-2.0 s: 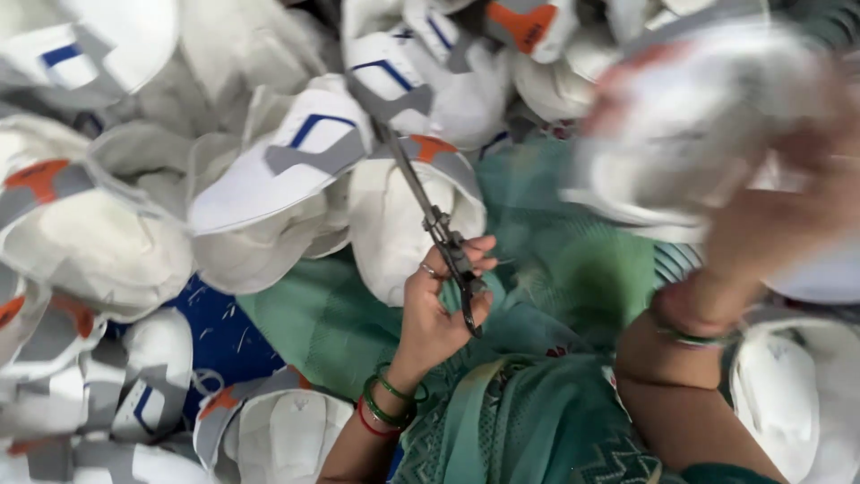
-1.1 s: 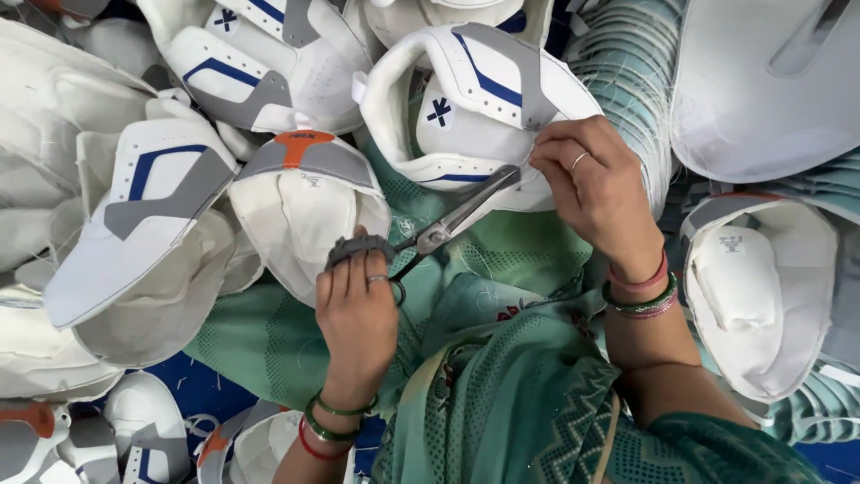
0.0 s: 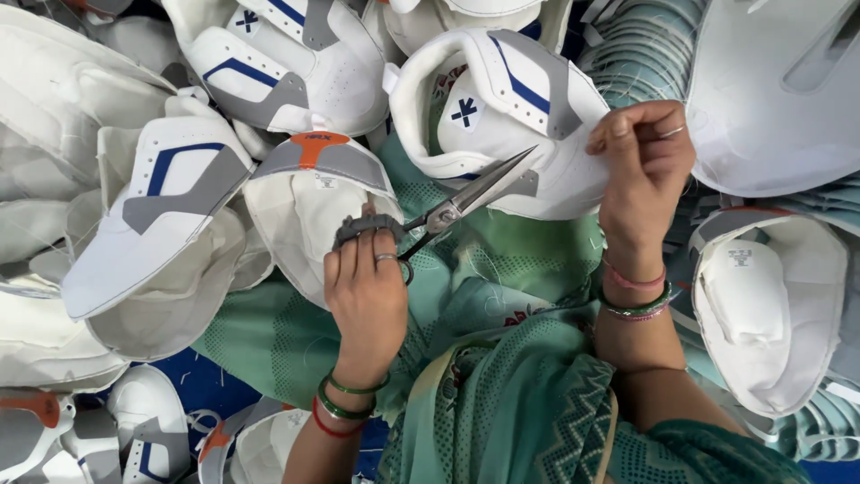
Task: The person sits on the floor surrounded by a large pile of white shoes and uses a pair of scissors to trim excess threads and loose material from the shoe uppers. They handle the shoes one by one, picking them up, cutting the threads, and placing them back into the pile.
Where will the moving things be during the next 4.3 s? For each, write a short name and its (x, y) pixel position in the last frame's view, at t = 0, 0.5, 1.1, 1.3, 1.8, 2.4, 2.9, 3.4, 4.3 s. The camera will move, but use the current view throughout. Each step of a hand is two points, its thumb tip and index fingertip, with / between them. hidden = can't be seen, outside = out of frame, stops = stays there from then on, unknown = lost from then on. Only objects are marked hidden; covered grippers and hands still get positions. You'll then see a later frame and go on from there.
metal scissors: (442, 216) (411, 205) (382, 177) (407, 140) (394, 177) (391, 189) (414, 198) (411, 107) (332, 180)
white shoe upper with grey, blue and orange trim: (497, 125) (494, 127) (581, 99) (549, 91) (548, 97) (549, 103) (549, 95) (547, 109) (479, 87)
left hand: (390, 257)/(385, 226) (392, 260)/(379, 235) (473, 225)/(441, 190) (453, 174)/(431, 162) (363, 229)/(342, 196) (333, 219)/(326, 195) (356, 223)/(352, 201) (469, 159)/(426, 133) (375, 207)/(320, 184)
right hand: (622, 116)/(626, 126) (677, 129)/(776, 131) (618, 114)/(618, 68) (675, 90)/(753, 49) (518, 135)/(519, 131) (514, 167)/(507, 148) (525, 142)/(529, 143) (521, 320)/(511, 313) (498, 133)/(487, 120)

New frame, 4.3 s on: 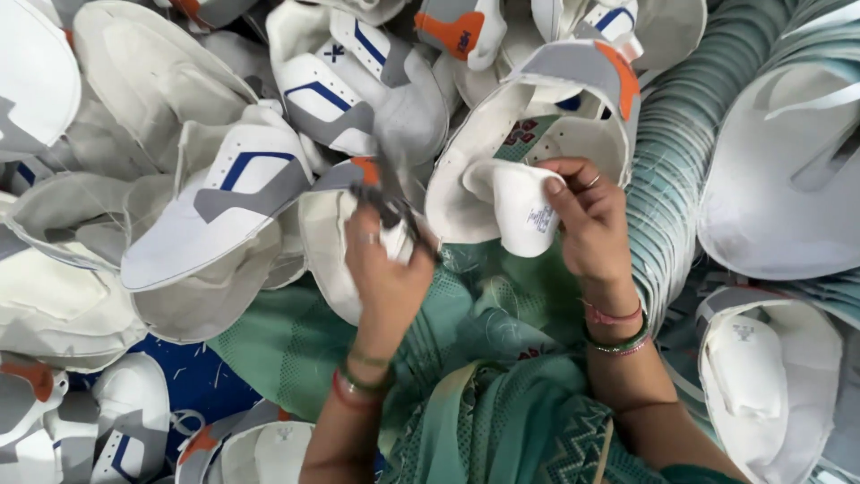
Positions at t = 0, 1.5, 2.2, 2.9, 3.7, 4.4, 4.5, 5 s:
metal scissors: (394, 199) (419, 267) (429, 109) (418, 238) (467, 255) (397, 239) (402, 228) (384, 260)
white shoe upper with grey, blue and orange trim: (535, 145) (520, 144) (539, 155) (573, 52) (534, 114) (537, 130) (533, 129) (556, 108)
left hand: (424, 230)/(384, 201) (388, 319)/(383, 294) (466, 156)/(443, 150) (415, 282)/(410, 250) (438, 320)/(426, 275) (347, 281)/(331, 256) (352, 273)/(337, 246) (385, 308)/(369, 281)
right hand: (544, 186)/(536, 174) (520, 215)/(526, 219) (659, 135)/(640, 111) (642, 139)/(646, 79) (568, 204)/(571, 161) (651, 114)/(610, 80) (639, 124)/(598, 90) (680, 84)/(643, 47)

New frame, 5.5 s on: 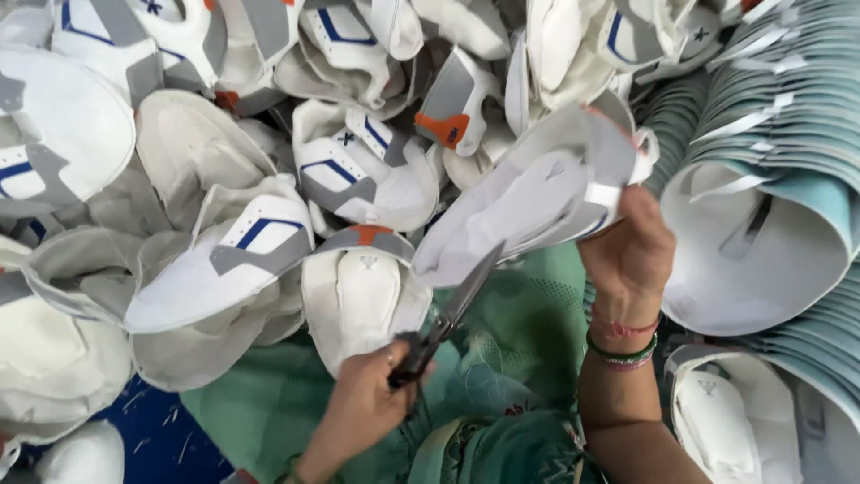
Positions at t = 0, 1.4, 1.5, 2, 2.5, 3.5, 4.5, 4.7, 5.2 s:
metal scissors: (439, 328) (138, 399) (192, 378) (395, 364) (379, 312) (412, 270) (450, 256) (437, 250) (464, 261)
white shoe upper with grey, blue and orange trim: (363, 296) (349, 228) (391, 196) (499, 157) (580, 206) (540, 231) (557, 241) stops
left hand: (412, 376)/(408, 346) (240, 382)/(211, 368) (288, 377)/(263, 357) (427, 414)/(427, 368) (423, 373)/(414, 341) (376, 304)/(376, 274) (395, 249)/(405, 239) (379, 256)/(394, 232) (410, 248)/(420, 240)
right hand: (631, 169)/(607, 128) (396, 231)/(375, 208) (453, 226)/(431, 181) (578, 159)/(557, 123) (640, 186)/(621, 154) (495, 263)/(494, 252) (578, 300)/(572, 300) (547, 302)/(541, 282) (557, 294)/(563, 291)

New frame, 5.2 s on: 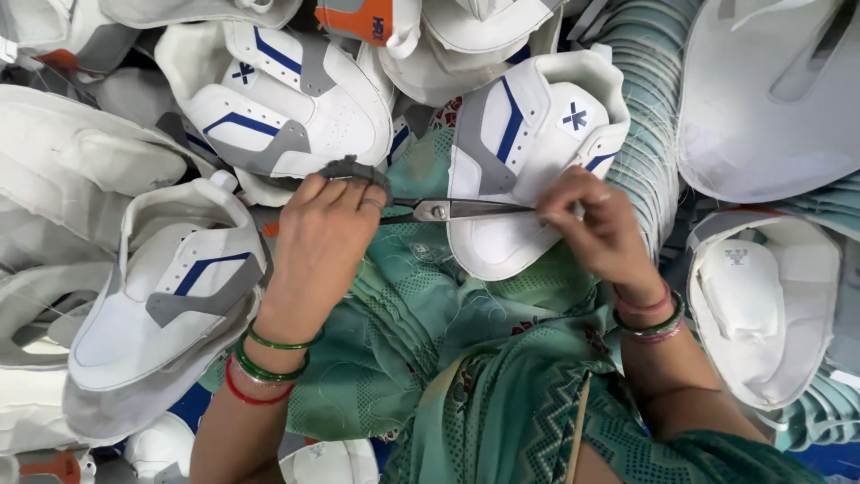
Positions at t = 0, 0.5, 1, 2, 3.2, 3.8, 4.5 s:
metal scissors: (431, 210) (384, 206) (420, 195) (426, 223) (386, 119) (297, 268) (404, 278)
white shoe upper with grey, blue and orange trim: (537, 159) (529, 155) (575, 121) (548, 122) (541, 138) (478, 64) (411, 188)
left hand: (363, 216)/(371, 201) (399, 251)/(394, 227) (497, 232)/(477, 214) (381, 262)/(373, 237) (459, 168)/(441, 161) (337, 278)/(319, 266) (420, 326)/(412, 306)
right hand: (553, 219)/(559, 216) (497, 153)/(519, 98) (639, 130)/(683, 93) (524, 160)/(524, 157) (685, 266)/(668, 258) (605, 137)/(572, 73) (526, 256)/(471, 181)

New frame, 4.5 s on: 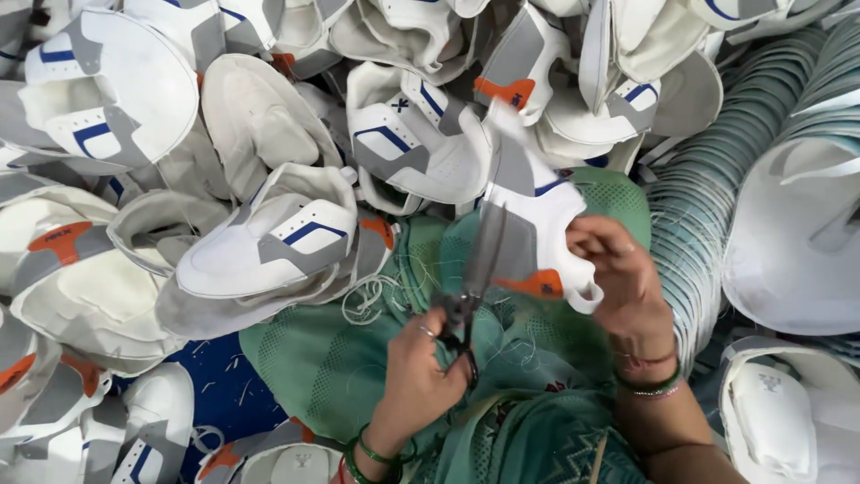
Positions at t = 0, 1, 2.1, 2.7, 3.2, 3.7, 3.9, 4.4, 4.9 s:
metal scissors: (468, 298) (439, 294) (449, 297) (300, 299) outside (230, 375) (328, 343) (351, 315) (388, 303)
white shoe upper with grey, blue and orange trim: (531, 215) (528, 182) (509, 186) (484, 214) (158, 344) hidden hidden hidden hidden
white shoe upper with grey, blue and orange trim: (269, 235) (269, 235) (269, 235) (269, 235) (269, 235) (299, 264) (374, 181) (365, 179) (607, 179)
left hand: (468, 346)/(467, 325) (424, 343)/(407, 310) (462, 375)/(457, 324) (378, 332)/(352, 302) outside (315, 386)/(292, 366) (381, 391)/(362, 355) (396, 373)/(393, 344) (428, 356)/(422, 327)
right hand: (612, 296)/(578, 226) (534, 287)/(523, 247) (510, 309)/(505, 292) (525, 295)/(484, 265) (490, 284)/(464, 270) (351, 248)/(329, 225) (448, 222)/(415, 208) (457, 228)/(418, 231) (675, 219)/(657, 211)

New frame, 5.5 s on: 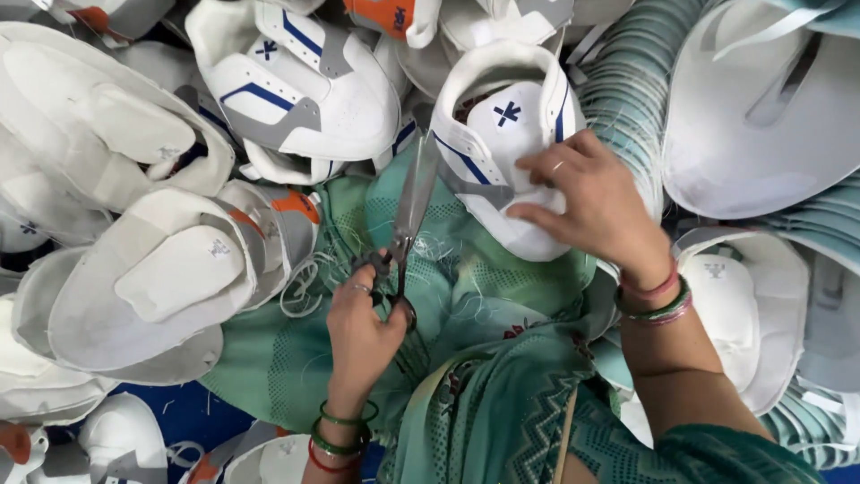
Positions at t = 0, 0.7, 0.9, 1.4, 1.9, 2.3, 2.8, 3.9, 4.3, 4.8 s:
metal scissors: (402, 245) (426, 234) (429, 237) (436, 234) (452, 227) (407, 219) (433, 173) (415, 219) (398, 222) (408, 193)
white shoe upper with grey, blue and orange trim: (511, 145) (511, 159) (511, 159) (511, 159) (511, 159) (518, 161) (582, 133) (539, 139) (544, 135) (533, 145)
left hand: (400, 301)/(384, 257) (371, 251)/(373, 228) (374, 257)/(375, 232) (377, 259)/(382, 231) (394, 250)/(398, 232) (410, 260)/(396, 244) (491, 225)/(469, 200) (370, 251)/(364, 226) (375, 262)/(365, 241) (423, 228)/(394, 185)
right hand: (520, 204)/(524, 167) (546, 194)/(547, 194) (541, 196)/(542, 196) (565, 209)/(559, 189) (567, 191)/(568, 193) (466, 201)/(478, 141) (613, 123)/(641, 85) (502, 166)/(502, 165) (513, 185)/(510, 176) (505, 194)/(513, 173)

